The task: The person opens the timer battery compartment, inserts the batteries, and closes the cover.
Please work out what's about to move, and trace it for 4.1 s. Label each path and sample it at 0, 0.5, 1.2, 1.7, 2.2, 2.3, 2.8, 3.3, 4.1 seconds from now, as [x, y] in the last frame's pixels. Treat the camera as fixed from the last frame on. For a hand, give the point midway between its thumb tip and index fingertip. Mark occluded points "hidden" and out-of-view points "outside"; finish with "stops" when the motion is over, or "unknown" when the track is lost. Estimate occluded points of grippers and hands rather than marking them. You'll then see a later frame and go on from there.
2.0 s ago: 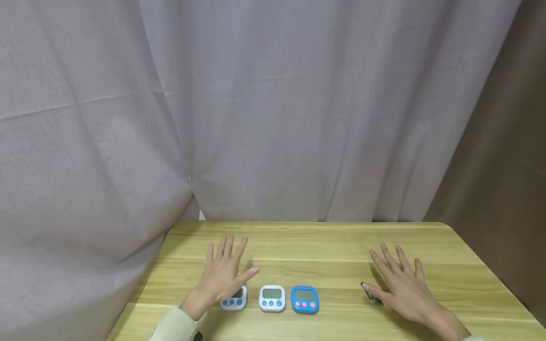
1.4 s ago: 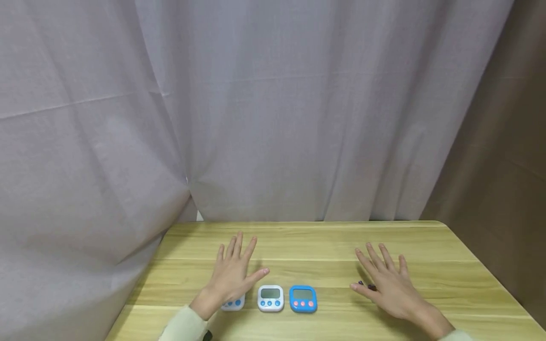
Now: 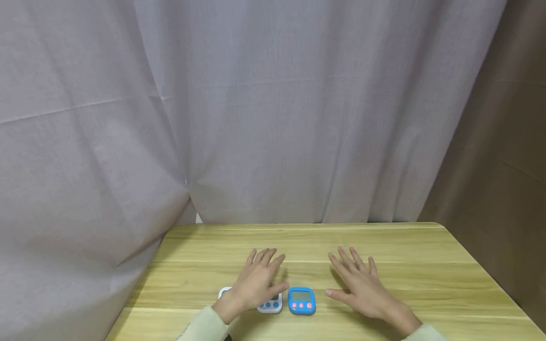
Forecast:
blue digital timer: [301, 301] [301, 301] [301, 301] [308, 302] [307, 288] [308, 284] [307, 267] [304, 258] [303, 250]
left hand: [295, 268] [305, 284] [318, 298] [321, 304] [321, 287] [322, 282] [321, 267] [318, 256] [316, 247]
right hand: [336, 270] [333, 277] [328, 273] [325, 274] [323, 270] [323, 269] [321, 262] [320, 253] [316, 248]

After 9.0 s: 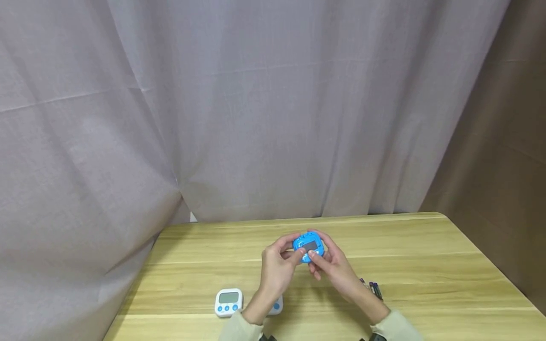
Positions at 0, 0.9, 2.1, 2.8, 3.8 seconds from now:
blue battery cover: [312, 257] [312, 255] [313, 257] [312, 257] [327, 260]
right hand: [317, 241] [318, 239] [320, 241] [322, 246] [335, 254]

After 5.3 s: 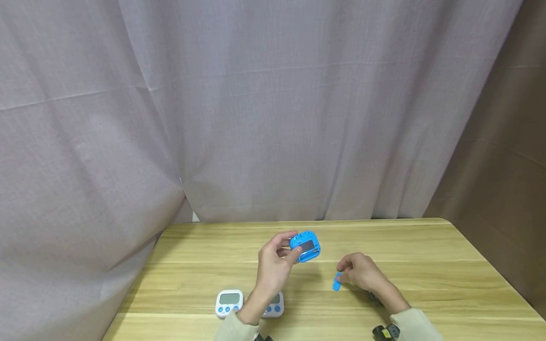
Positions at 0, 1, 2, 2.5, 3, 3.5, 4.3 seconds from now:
black AAA battery: hidden [368, 292] [361, 288] [354, 281] [344, 270] [337, 263] [334, 255]
right hand: [346, 274] [367, 278] [366, 282] [360, 271] [352, 263] [350, 261] [349, 254]

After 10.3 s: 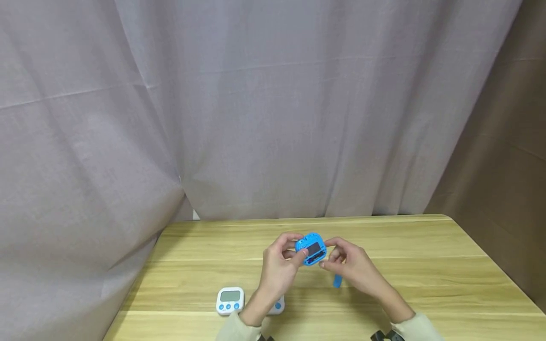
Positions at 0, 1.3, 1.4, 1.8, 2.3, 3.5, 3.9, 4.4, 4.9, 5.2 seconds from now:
blue battery cover: [337, 281] [339, 275] [339, 275] [338, 273] [333, 274] [324, 264] [325, 258] [321, 256] stops
right hand: [329, 255] [343, 276] [344, 277] [344, 277] [338, 269] [333, 257] [333, 253] [331, 251] stops

